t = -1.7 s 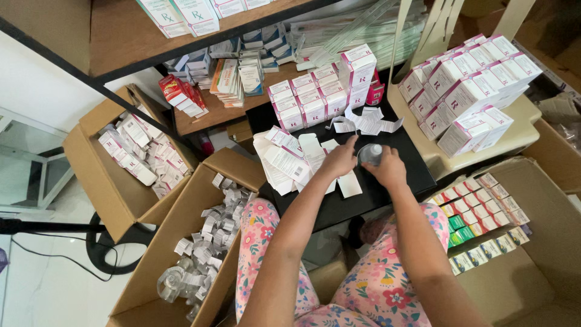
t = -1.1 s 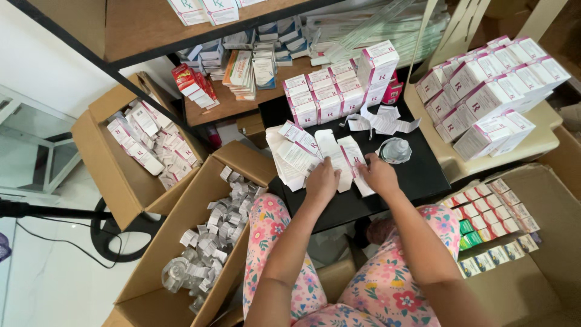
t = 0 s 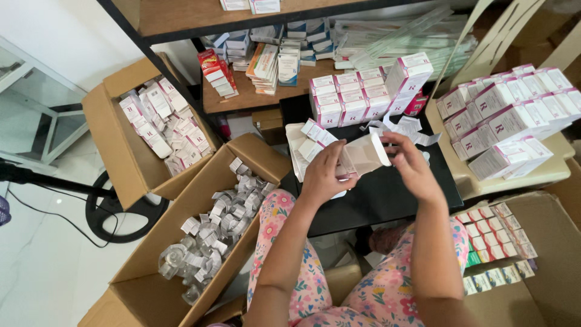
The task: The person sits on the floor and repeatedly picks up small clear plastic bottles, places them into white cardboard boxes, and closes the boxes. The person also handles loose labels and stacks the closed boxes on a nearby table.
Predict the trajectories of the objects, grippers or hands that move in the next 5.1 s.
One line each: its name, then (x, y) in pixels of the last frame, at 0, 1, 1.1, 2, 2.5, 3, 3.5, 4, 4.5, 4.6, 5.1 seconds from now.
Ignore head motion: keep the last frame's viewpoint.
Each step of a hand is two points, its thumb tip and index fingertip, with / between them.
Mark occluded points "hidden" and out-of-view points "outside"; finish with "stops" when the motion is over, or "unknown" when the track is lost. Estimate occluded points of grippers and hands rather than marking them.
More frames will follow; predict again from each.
white and magenta medicine carton: (363, 156) (367, 170) (364, 169) (369, 165) (375, 172) stops
left hand: (356, 176)/(344, 141) (369, 188)/(352, 150) (366, 186)/(350, 150) (365, 185)/(352, 156) (382, 185)/(355, 158) stops
right hand: (395, 154)/(383, 139) (367, 166)/(370, 158) (359, 171)/(363, 158) (369, 165)/(362, 154) (422, 156)/(446, 144) (390, 156)/(435, 141) (399, 162)/(432, 151) (402, 165)/(432, 151) (402, 165)/(430, 153) (402, 166)/(431, 152) (402, 166)/(407, 149)

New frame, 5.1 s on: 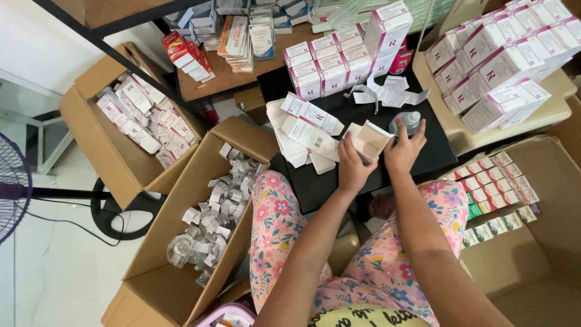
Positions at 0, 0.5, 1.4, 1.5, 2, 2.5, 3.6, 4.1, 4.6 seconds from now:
white and magenta medicine carton: (369, 144) (370, 143) (375, 152) (375, 152) (377, 155) (383, 163) (380, 157) stops
small clear plastic bottle: (406, 124) (422, 120) (367, 152) (367, 152) (373, 155) (373, 161) (379, 156) stops
left hand: (377, 159)/(347, 132) (375, 160)/(347, 132) (380, 167)/(354, 134) (381, 166)/(353, 134) (381, 173)/(361, 134) (379, 179)/(374, 138) (379, 174)/(371, 133) stops
right hand: (393, 137)/(397, 118) (411, 121)/(427, 110) (386, 160)/(365, 147) (389, 159)/(366, 147) (395, 162)/(368, 150) (399, 167)/(370, 157) (385, 157)/(375, 150) (396, 171)/(384, 166) (397, 174)/(377, 171)

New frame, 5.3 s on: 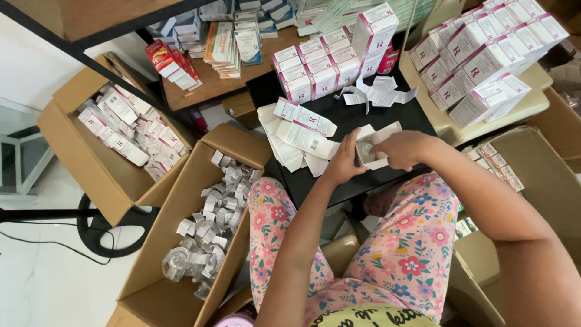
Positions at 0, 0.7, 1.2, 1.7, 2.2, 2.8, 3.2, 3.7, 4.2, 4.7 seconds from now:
white and magenta medicine carton: (371, 151) (367, 152) (370, 146) (364, 145) (352, 112) (320, 33) (326, 34) (327, 26) (327, 18) (323, 27)
left hand: (367, 169)/(359, 128) (371, 173)/(354, 125) (374, 159)/(351, 130) (365, 163)/(346, 133) (366, 130)/(335, 104) (331, 50)/(307, 28) (334, 51)/(316, 29) (374, 53)/outside (356, 25)/outside (362, 35)/outside
right hand: (399, 161)/(372, 156) (376, 149)/(362, 144) (380, 136)/(385, 129) (355, 159)/(357, 146) (367, 123)/(377, 99) (386, 109)/(393, 97) (381, 112)/(385, 101) stops

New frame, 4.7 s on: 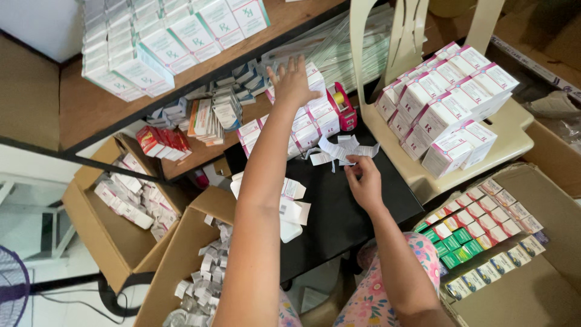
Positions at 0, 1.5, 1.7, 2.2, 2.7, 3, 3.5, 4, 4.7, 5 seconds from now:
white and magenta medicine carton: (284, 93) hidden hidden hidden hidden hidden hidden (291, 113) stops
small clear plastic bottle: hidden hidden hidden hidden hidden hidden (174, 323) (243, 226) (337, 197) (342, 193)
small clear plastic bottle: hidden hidden hidden (173, 316) (187, 301) (180, 297) (175, 295) (289, 213) (356, 196) (358, 196)
left hand: (321, 96)/(299, 52) outside (204, 313)/(194, 312) (186, 309)/(191, 312) (198, 317)/(197, 315) outside outside/(174, 313) (238, 228)/(248, 213) (345, 207)/(332, 181) (345, 204)/(335, 175)
right hand: (347, 167)/(349, 159) (174, 321)/(165, 313) (187, 318)/(181, 309) (186, 322)/(175, 308) (198, 292)/(200, 284) (196, 294)/(193, 288) (191, 285)/(186, 281) (313, 208)/(306, 204) (360, 195)/(357, 183) (363, 194)/(357, 182)

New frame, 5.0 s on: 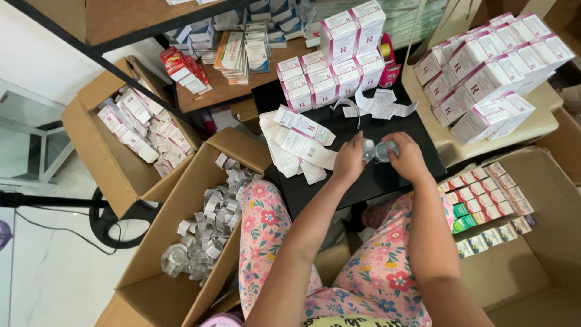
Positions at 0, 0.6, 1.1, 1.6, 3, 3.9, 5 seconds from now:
small clear plastic bottle: (367, 149) (367, 166) stops
small clear plastic bottle: hidden hidden hidden hidden hidden (252, 178) (379, 131)
bunch of curled white paper labels: hidden hidden hidden hidden (220, 245) (256, 157) (332, 98)
left hand: (365, 162)/(361, 131) (242, 193)/(230, 183) (210, 282)/(201, 282) (226, 274)/(212, 272) (242, 252)/(228, 237) (254, 181)/(249, 164) (336, 119)/(330, 109)
right hand: (388, 152)/(384, 139) (278, 173)/(274, 164) (230, 245)/(223, 237) (219, 252)/(214, 243) (223, 249)/(218, 242) (284, 178)/(281, 170) (383, 124)/(384, 116)

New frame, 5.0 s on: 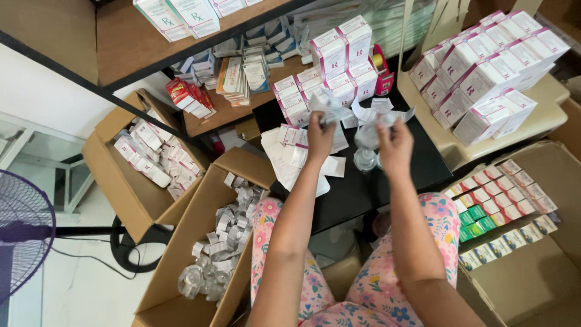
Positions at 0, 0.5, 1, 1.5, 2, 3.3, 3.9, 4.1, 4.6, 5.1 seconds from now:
small clear plastic bottle: (372, 134) (406, 128) (392, 140) stops
bunch of curled white paper labels: (329, 107) (349, 121) (341, 124) stops
white and magenta medicine carton: (300, 147) (300, 147) (300, 147) (309, 137) (312, 151) (340, 181) (336, 186) (337, 179) (342, 142) (330, 148)
left hand: (334, 127)/(328, 118) (342, 135)/(339, 110) (291, 150)/(276, 133) (312, 168)/(286, 153) (301, 151)/(308, 142) (339, 193)/(329, 155) (337, 189)/(332, 156) (321, 169)/(316, 149) (311, 163)/(302, 144) (318, 158)/(309, 145)
right hand: (377, 127)/(378, 119) (401, 124)/(416, 118) (379, 139)/(386, 128) (333, 156)/(332, 149) (337, 169)/(331, 151) (351, 161)/(354, 147) (352, 169)/(345, 162) (355, 159)/(349, 138) (336, 164)/(355, 136) (351, 163)/(362, 141)

